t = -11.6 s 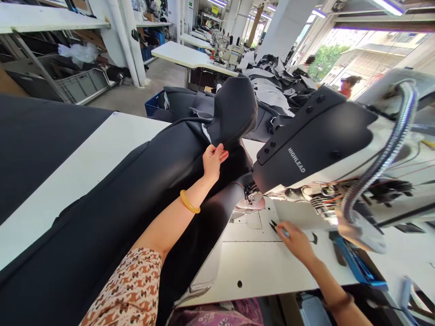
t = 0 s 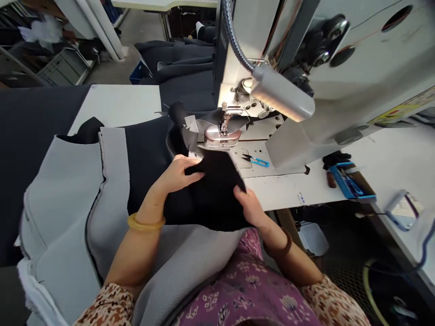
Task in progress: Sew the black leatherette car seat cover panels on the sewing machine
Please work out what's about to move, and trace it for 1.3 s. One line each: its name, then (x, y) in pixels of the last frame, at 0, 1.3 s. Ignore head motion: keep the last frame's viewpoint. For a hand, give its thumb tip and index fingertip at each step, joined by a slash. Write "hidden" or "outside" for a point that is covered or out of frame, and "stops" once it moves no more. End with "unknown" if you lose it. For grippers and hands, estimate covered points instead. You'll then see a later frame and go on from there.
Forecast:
black leatherette panel: (204, 192) (213, 179)
left hand: (207, 173)/(197, 178) (204, 147)/(220, 138)

